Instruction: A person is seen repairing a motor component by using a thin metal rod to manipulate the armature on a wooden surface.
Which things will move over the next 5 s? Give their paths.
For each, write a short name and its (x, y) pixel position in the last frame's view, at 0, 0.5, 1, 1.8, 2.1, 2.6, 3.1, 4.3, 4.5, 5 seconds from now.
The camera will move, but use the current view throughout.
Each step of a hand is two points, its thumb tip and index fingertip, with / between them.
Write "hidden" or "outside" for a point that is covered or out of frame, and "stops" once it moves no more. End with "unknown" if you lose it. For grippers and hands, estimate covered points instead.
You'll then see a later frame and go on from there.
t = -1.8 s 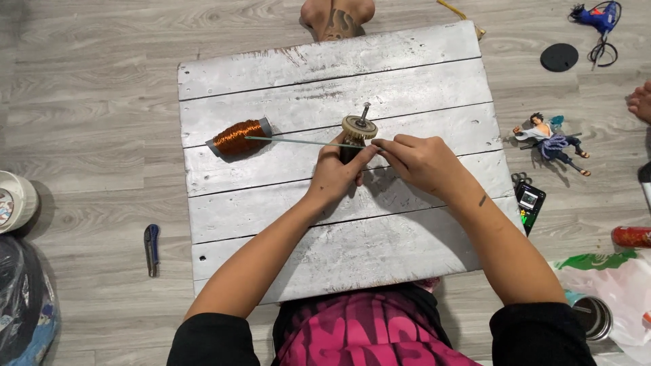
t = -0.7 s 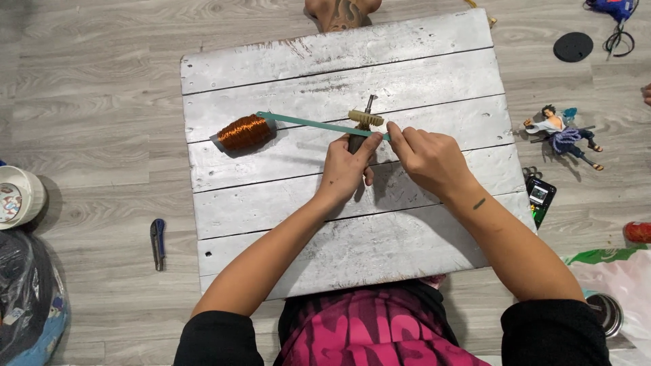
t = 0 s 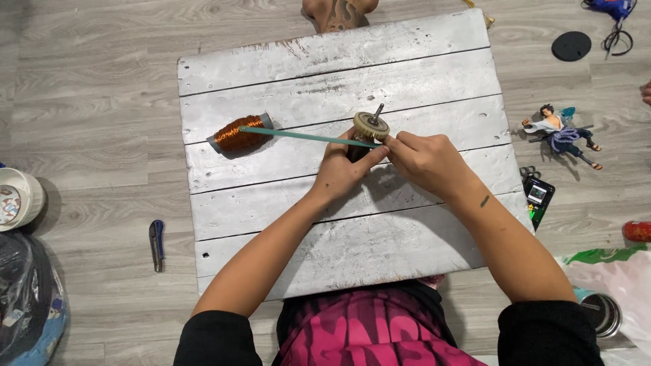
motor armature with beige fan: (364, 138) (364, 135) (363, 130) (400, 132) (401, 123) (401, 126) (399, 124) (380, 142) stops
thin teal hacksaw blade: (319, 138) (320, 125) (324, 118) (416, 121) (410, 121) (407, 119) (404, 117) (401, 154) stops
left hand: (386, 149)/(376, 127) (383, 140)/(371, 145) (386, 136)/(371, 148) (396, 143)/(397, 121) (399, 135)/(396, 113) (401, 137)/(394, 117) (399, 137)/(391, 118) (254, 56)/outside (262, 64)/(314, 8) (339, 74)/(350, 110)
right hand: (390, 143)/(382, 137) (387, 142)/(382, 130) (387, 137)/(388, 132) (436, 187)/(433, 144) (422, 190)/(421, 144) (414, 178)/(413, 135) (410, 183)/(410, 137) (351, 159)/(359, 142) (347, 148)/(352, 143) (383, 154)/(376, 144)

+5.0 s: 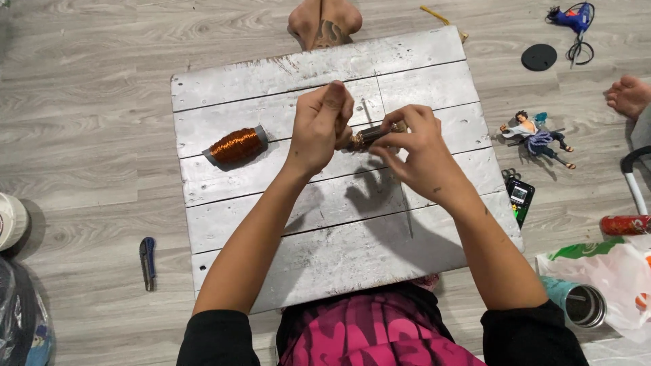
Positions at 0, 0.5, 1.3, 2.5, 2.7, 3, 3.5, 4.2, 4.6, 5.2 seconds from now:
motor armature with beige fan: (373, 134) (373, 134) (387, 128) stops
thin teal hacksaw blade: (393, 150) (393, 150) (393, 140) (392, 146) (387, 113) (396, 157) (393, 149) (387, 112) (391, 128) (392, 140)
left hand: (333, 82)/(344, 115) (453, 196)/(487, 153) (380, 142)/(376, 122) stops
right hand: (375, 156)/(369, 147) (455, 107)/(381, 84) (404, 197)/(414, 204) (403, 206)/(410, 213) (399, 179)/(404, 186) (408, 215)/(413, 224) (409, 210)/(415, 219) (402, 177)/(404, 148) (408, 198)/(400, 168) (413, 216)/(402, 180)

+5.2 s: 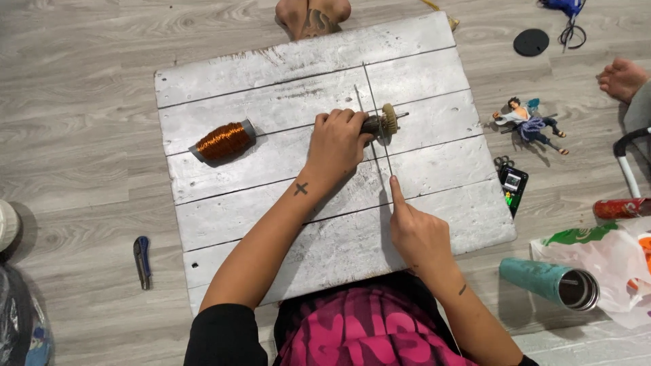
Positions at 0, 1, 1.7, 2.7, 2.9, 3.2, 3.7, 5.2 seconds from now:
thin teal hacksaw blade: (381, 133) (376, 101) (373, 103) (370, 96) (379, 126) (380, 136) (374, 104) (375, 102)
right hand: (404, 210)/(391, 174) (393, 183)/(387, 143) (398, 185)/(387, 145) (395, 175)/(384, 134) (402, 208)/(390, 166) (405, 216)/(392, 174) (399, 181)/(387, 139) (397, 173)/(386, 132)

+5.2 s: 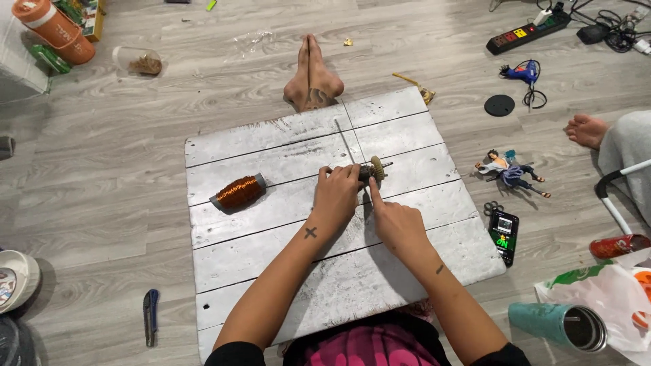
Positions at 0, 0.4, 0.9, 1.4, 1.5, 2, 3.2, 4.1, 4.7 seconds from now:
thin teal hacksaw blade: (362, 157) (375, 188) (362, 152) (386, 210) (383, 207) (358, 149) (372, 187) (371, 183) (390, 231)
right hand: (386, 214)/(374, 180) (401, 252)/(387, 215) (387, 209)/(373, 174) (412, 282)/(405, 235) (407, 278)/(401, 230) (380, 207)/(373, 173) (402, 262)/(384, 221) (402, 254)/(384, 216) (416, 304)/(406, 262)

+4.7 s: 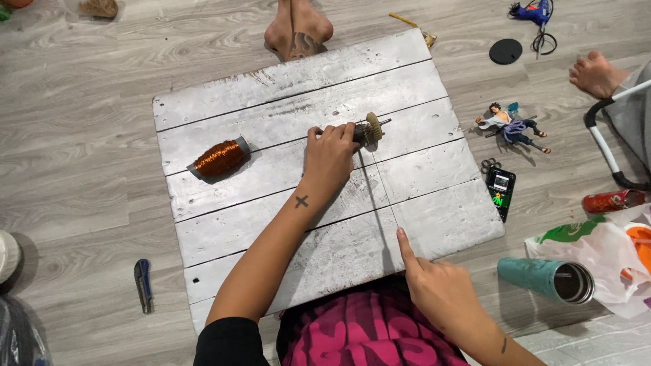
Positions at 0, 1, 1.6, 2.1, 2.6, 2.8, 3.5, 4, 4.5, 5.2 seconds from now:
thin teal hacksaw blade: (387, 195) (359, 119) (365, 133) (375, 157) (376, 169) (377, 169) (369, 133) (377, 159) (361, 120) (374, 162)
right hand: (413, 270)/(404, 228) (386, 192)/(370, 153) (396, 202)/(381, 164) (399, 206)/(400, 203) (390, 225)/(391, 191) (392, 225)/(391, 183) (388, 192)/(378, 150) (395, 212)/(387, 172) (380, 175)/(369, 135) (396, 218)/(381, 176)

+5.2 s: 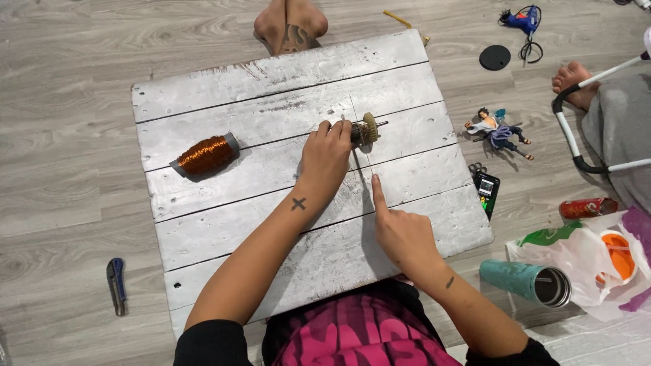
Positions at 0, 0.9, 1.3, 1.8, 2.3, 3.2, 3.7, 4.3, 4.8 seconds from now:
motor armature with beige fan: (356, 133) (353, 131) (353, 131) (353, 132) (353, 132) (353, 132) (353, 131) (360, 126) (386, 116)
thin teal hacksaw blade: (368, 161) (361, 133) (374, 172) (355, 124) (374, 164) (361, 133) (358, 119) (377, 142) (404, 144)
left hand: (343, 142)/(347, 122) (347, 143)/(345, 122) (348, 143)/(345, 121) (348, 145)/(345, 123) (349, 145)/(346, 123) (348, 144)/(346, 122) (351, 144)/(347, 120) (362, 136)/(358, 115) (385, 126)/(388, 105)
right hand: (389, 218)/(375, 175) (381, 190)/(369, 147) (396, 226)/(380, 184) (377, 172)/(364, 135) (391, 213)/(379, 174) (380, 185)/(369, 146) (378, 176)/(365, 142) (397, 193)/(386, 158) (419, 192)/(408, 160)

